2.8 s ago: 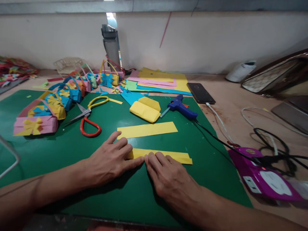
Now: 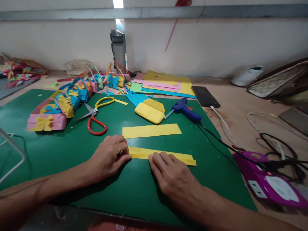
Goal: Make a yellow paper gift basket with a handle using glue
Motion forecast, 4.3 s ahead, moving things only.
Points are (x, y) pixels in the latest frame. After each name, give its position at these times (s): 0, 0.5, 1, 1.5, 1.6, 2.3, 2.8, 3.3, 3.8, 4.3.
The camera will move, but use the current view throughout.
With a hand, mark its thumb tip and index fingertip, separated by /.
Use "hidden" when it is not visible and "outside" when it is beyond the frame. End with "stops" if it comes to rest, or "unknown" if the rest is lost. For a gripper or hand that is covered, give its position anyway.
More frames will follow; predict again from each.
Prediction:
left hand: (129, 153)/(124, 156) (126, 150)/(122, 155) (126, 151)/(123, 156) (122, 147)/(119, 153) (121, 146)/(119, 153) (123, 148)/(119, 152) (122, 149)/(119, 152) (123, 148)/(125, 150) (134, 172)/(136, 162) (132, 169)/(135, 161)
right hand: (160, 170)/(152, 165) (158, 165)/(152, 163) (144, 155)/(146, 159) (140, 150)/(144, 155) (140, 150)/(145, 154) (139, 151)/(138, 151) (135, 160)/(130, 156) (144, 158)/(140, 156) (148, 163)/(145, 162) (148, 166)/(141, 160)

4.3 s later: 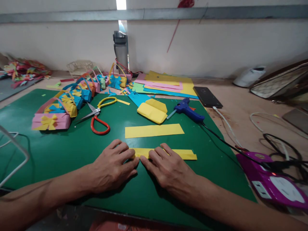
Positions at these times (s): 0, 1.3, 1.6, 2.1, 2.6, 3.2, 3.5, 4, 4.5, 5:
folded yellow paper strip: (158, 153) (156, 149) (158, 148) (158, 148) (158, 157) (157, 159) (156, 159) (156, 160) (156, 159) (156, 157)
left hand: (136, 169)/(138, 161) (138, 163)/(142, 157) (149, 162)/(149, 156) (148, 156)/(146, 157) (145, 156)/(147, 156) (148, 162)/(152, 159) (148, 160)/(149, 161) (147, 158)/(145, 164) (147, 154)/(143, 161) (148, 154)/(144, 160)
right hand: (151, 166)/(144, 159) (183, 152)/(172, 148) (178, 152)/(170, 147) (174, 151)/(173, 151) (173, 159)/(169, 152) (170, 164)/(164, 160) (169, 159)/(169, 168) (166, 159)/(171, 169) (171, 157)/(172, 165) (173, 155)/(171, 163)

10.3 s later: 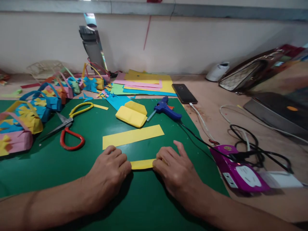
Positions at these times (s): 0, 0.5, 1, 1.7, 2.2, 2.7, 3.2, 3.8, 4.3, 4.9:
left hand: (129, 164)/(124, 174) (129, 161)/(125, 174) (127, 160)/(125, 170) (128, 160)/(124, 169) (129, 158)/(124, 167) (129, 158)/(124, 165) (129, 158)/(124, 166) (129, 159)/(124, 166) (138, 167)/(133, 167) (126, 166)/(123, 171)
right hand: (158, 162)/(158, 170) (158, 158)/(162, 168) (162, 158)/(162, 166) (164, 156)/(165, 163) (157, 163)/(146, 157) (168, 171)/(158, 165) (181, 170)/(167, 156) (184, 167)/(174, 164) (152, 163)/(146, 159) (140, 166)/(143, 168)

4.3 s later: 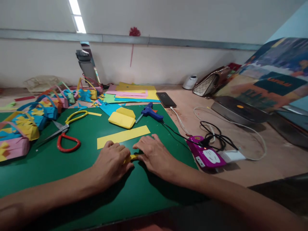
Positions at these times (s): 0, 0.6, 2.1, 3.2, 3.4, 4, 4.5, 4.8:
folded yellow paper strip: (133, 157) (126, 156) (128, 154) (127, 154) (127, 155) (131, 155) (131, 155) (134, 154)
left hand: (129, 159)/(125, 160) (118, 158)/(116, 164) (105, 153)/(101, 161) (104, 153)/(102, 160) (104, 153)/(101, 160) (104, 154)/(120, 147) (108, 162)/(118, 155) (81, 165)/(94, 159)
right hand: (140, 153)/(136, 151) (131, 159)/(133, 159) (128, 149)/(131, 156) (129, 149)/(132, 155) stops

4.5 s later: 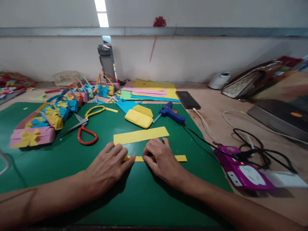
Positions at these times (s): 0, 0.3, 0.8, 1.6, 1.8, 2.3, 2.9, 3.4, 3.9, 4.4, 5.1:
folded yellow paper strip: (149, 158) (152, 159) (151, 159) (151, 159) (150, 158) (150, 159) (153, 158) (155, 156) (151, 152) (151, 145) (151, 157)
left hand: (123, 162)/(134, 157) (98, 161)/(110, 157) (135, 176)/(137, 158) (142, 182)/(141, 167) (143, 182)/(143, 165) (144, 181)/(145, 160) (138, 155)/(138, 157) (138, 153)/(138, 161) (140, 149)/(138, 158) (150, 148)/(144, 161) (150, 147)/(142, 164)
right hand: (146, 154)/(148, 159) (147, 153)/(148, 159) (146, 153)/(148, 159) (146, 153)/(147, 158) (151, 149)/(152, 156) (151, 156)/(152, 160) (154, 157)/(153, 162) (157, 155)/(157, 163) (151, 151)/(153, 158) (152, 145)/(154, 151) (149, 150)/(153, 159)

